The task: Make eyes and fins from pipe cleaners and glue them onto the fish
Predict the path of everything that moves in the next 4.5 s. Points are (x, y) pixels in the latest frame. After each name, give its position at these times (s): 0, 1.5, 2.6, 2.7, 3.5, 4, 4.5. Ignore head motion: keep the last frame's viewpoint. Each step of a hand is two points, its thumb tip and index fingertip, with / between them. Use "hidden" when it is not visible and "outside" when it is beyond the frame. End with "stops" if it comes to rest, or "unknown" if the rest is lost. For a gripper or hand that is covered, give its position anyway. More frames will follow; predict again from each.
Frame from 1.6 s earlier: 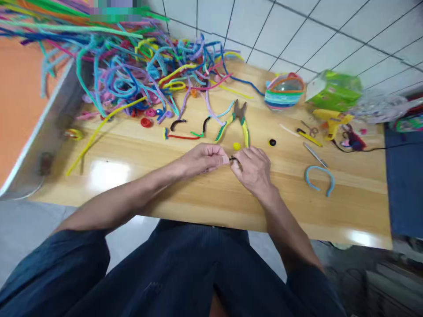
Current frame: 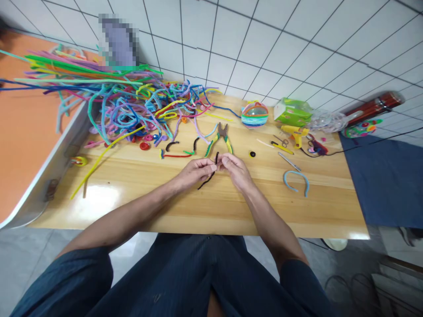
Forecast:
black pipe cleaner: (212, 174) (219, 161) (213, 163) (214, 162) (223, 143) (231, 157) (232, 156)
left hand: (219, 167)/(212, 173) (203, 153)/(201, 158) (213, 164)/(211, 168) (212, 163)/(211, 166) (224, 146)/(216, 149) (224, 146)/(216, 148) (224, 144)/(218, 144)
right hand: (222, 157)/(217, 161) (231, 169)/(230, 171) (217, 163)/(216, 166) (216, 163)/(215, 165) (225, 143)/(224, 149) stops

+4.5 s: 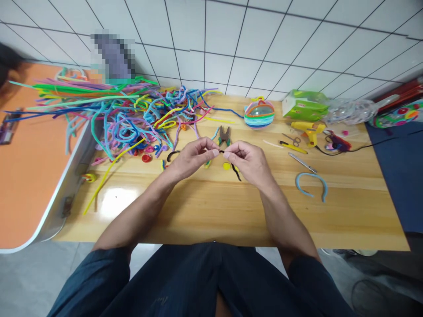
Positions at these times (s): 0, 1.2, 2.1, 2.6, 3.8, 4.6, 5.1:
black pipe cleaner: (233, 166) (230, 170) (228, 173) (218, 154) (223, 164) (227, 167) (225, 171)

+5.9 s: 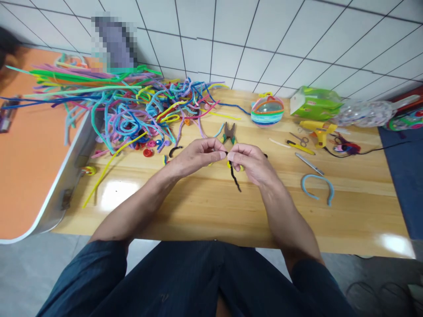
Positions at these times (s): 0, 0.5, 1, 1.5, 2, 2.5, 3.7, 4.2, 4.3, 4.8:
left hand: (231, 157)/(223, 154) (232, 149)/(223, 151) (233, 156)/(225, 154) (231, 148)/(223, 150) (232, 153)/(224, 154) (231, 154)/(225, 153) (231, 146)/(222, 152) (233, 152)/(223, 153) (232, 148)/(223, 153) (231, 154)/(223, 154)

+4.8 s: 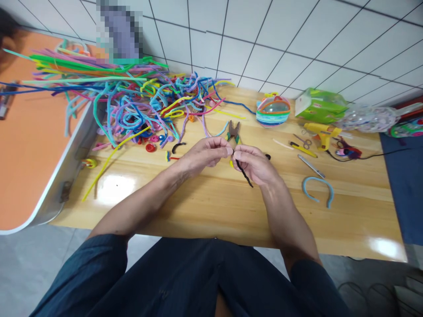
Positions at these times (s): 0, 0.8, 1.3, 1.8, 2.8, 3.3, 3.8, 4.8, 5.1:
black pipe cleaner: (241, 169) (236, 165) (244, 166) (250, 154) (256, 151) (242, 153) (244, 155) (246, 155) (244, 147)
left hand: (237, 153)/(229, 153) (239, 149)/(228, 152) (245, 151)/(232, 152) (253, 127)/(241, 138) (252, 137)/(242, 143) (248, 135)/(237, 138) (244, 141)/(236, 140) (246, 136)/(234, 140) (247, 133)/(236, 140)
right hand: (231, 154)/(235, 160) (228, 152)/(231, 157) (234, 152)/(237, 156) (244, 134)/(245, 143) (248, 137)/(250, 149) (240, 136)/(241, 145) (236, 138)/(240, 148) (235, 140)/(237, 146) (237, 136)/(238, 143)

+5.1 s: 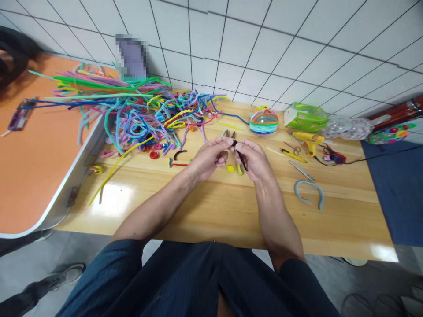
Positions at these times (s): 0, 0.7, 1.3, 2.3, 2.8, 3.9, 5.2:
black pipe cleaner: (239, 153) (236, 155) (235, 156) (233, 154) (232, 147) (235, 147) (234, 143)
left hand: (240, 141)/(231, 147) (235, 136)/(228, 145) (238, 140)/(229, 145) (234, 141)/(229, 145) (230, 146)/(229, 149) (234, 148)/(234, 150) (230, 144)/(231, 147)

